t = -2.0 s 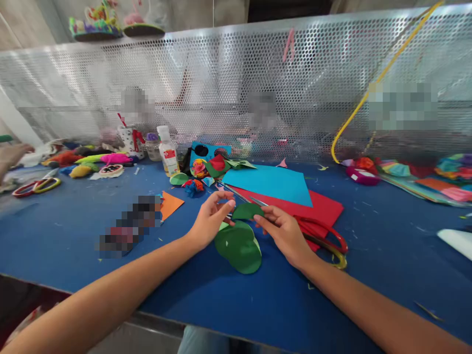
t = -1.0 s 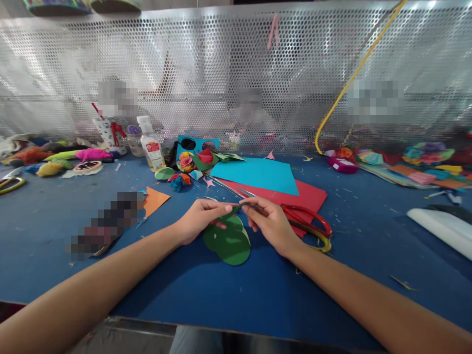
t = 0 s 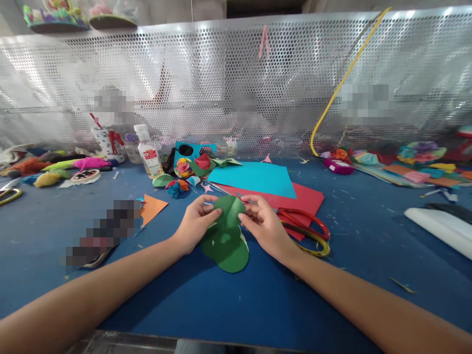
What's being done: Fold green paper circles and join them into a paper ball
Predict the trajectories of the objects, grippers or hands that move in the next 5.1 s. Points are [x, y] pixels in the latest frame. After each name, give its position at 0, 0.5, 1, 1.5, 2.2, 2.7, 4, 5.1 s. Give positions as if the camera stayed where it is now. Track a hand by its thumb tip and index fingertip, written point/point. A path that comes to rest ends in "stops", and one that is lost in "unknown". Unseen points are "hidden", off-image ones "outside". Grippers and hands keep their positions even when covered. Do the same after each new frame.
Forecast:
folded dark green paper circle: [229, 211] [231, 218] [231, 227] [230, 235] [235, 247] [235, 247] [228, 219] [225, 228]
left hand: [225, 210]/[219, 202] [228, 214]/[225, 216] [227, 220]/[227, 216] [223, 231]/[229, 229] [225, 245]/[230, 250] [229, 244]/[218, 246] [226, 227]/[228, 212] [227, 230]/[234, 215]
right hand: [239, 214]/[241, 201] [237, 216]/[233, 215] [236, 219]/[232, 216] [239, 229]/[237, 229] [243, 236]/[235, 238] [249, 232]/[241, 233] [238, 224]/[239, 224] [239, 225]/[236, 228]

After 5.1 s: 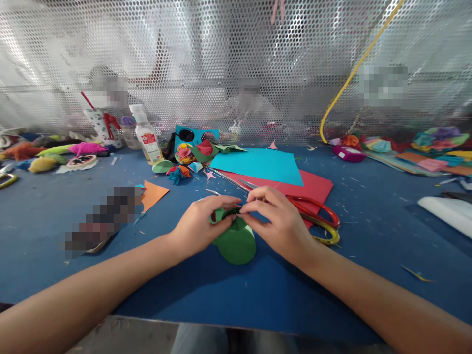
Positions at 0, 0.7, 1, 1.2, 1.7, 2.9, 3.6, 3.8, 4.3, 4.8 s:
folded dark green paper circle: [230, 214] [230, 211] [229, 213] [229, 216] [227, 222] [232, 211] [233, 213] [234, 213] [240, 213] [237, 216]
left hand: [232, 216]/[241, 201] [230, 214]/[236, 212] [232, 215]/[238, 212] [233, 218]/[245, 214] [232, 225]/[240, 223] [233, 201]/[238, 208] [236, 211]/[239, 210] [237, 212]/[240, 210] [237, 215]/[242, 216] [235, 212]/[238, 214]
right hand: [246, 211]/[242, 214] [240, 215]/[237, 212] [242, 214]/[237, 214] [243, 214]/[240, 216] [242, 225]/[238, 227] [239, 212]/[237, 216] [240, 213]/[235, 212] [242, 212]/[237, 214] [242, 219]/[233, 214] [239, 221]/[228, 199]

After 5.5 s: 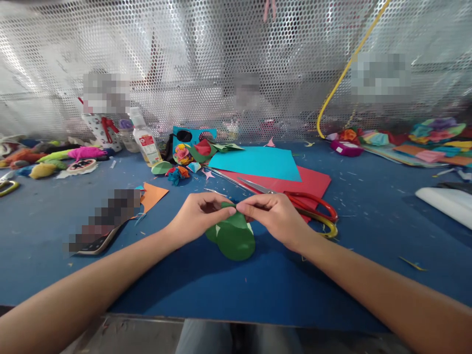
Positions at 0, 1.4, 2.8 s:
folded dark green paper circle: [234, 216] [235, 215] [226, 202]
left hand: [237, 213]/[236, 211] [229, 205]/[221, 203] [226, 203]/[214, 207]
right hand: [237, 207]/[237, 212] [244, 202]/[238, 227] [273, 199]/[283, 199]

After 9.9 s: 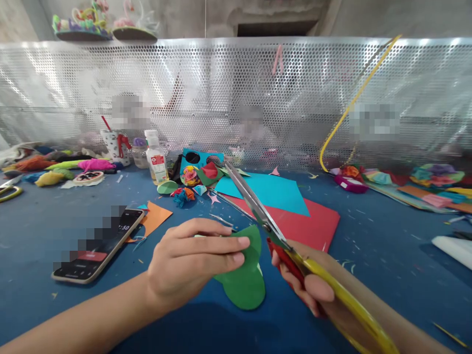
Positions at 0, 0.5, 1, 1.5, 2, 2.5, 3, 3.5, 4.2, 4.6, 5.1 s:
folded dark green paper circle: [247, 246] [248, 251] [252, 243] [251, 254] [255, 260] [259, 267] [261, 267] [265, 267] [261, 268] [261, 277] [256, 291]
red and yellow scissors: [284, 248] [284, 232] [280, 224] [277, 228] stops
left hand: [239, 254]/[255, 263] [242, 261]/[263, 265] [238, 257]/[254, 249] [248, 249]/[255, 251] [258, 249]/[257, 254] [259, 258]/[261, 265] [261, 258]/[265, 264] [263, 265]/[273, 268] [268, 275]/[266, 281] [263, 277]/[268, 274] [267, 291]/[269, 281]
right hand: [272, 258]/[269, 263] [278, 239]/[275, 241] [281, 235]/[285, 231] [280, 231]/[277, 227] [263, 263]/[264, 274] [266, 270]/[266, 278] [268, 268]/[267, 275] [273, 265]/[270, 272] [271, 263]/[271, 269] [267, 270]/[267, 274] [265, 274]/[268, 280]

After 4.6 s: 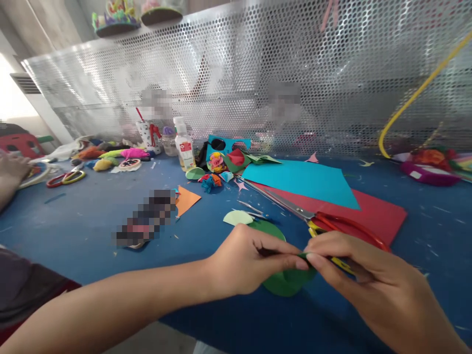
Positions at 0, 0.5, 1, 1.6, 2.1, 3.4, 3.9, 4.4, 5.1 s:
folded dark green paper circle: [302, 264] [295, 277] [300, 244] [284, 251] [282, 268] [281, 267] hidden hidden [228, 201]
dark green paper circle: [282, 281] [282, 281] [282, 281] [282, 281] [282, 281] [282, 281] [282, 281] [278, 255] [276, 249]
left hand: [306, 264]/[310, 262] [313, 279]/[311, 269] [296, 240]/[297, 237] [278, 244]/[293, 243] [271, 264]/[281, 269] [280, 261]/[265, 258] [276, 264]/[288, 247] [266, 255]/[277, 236] [277, 251]/[282, 229]
right hand: [311, 258]/[311, 261] [308, 262]/[312, 268] [315, 241]/[315, 246] [315, 255]/[307, 257] [301, 282]/[290, 282] [299, 280]/[291, 284] [313, 239]/[304, 247] [316, 231]/[308, 239] [289, 277]/[274, 239]

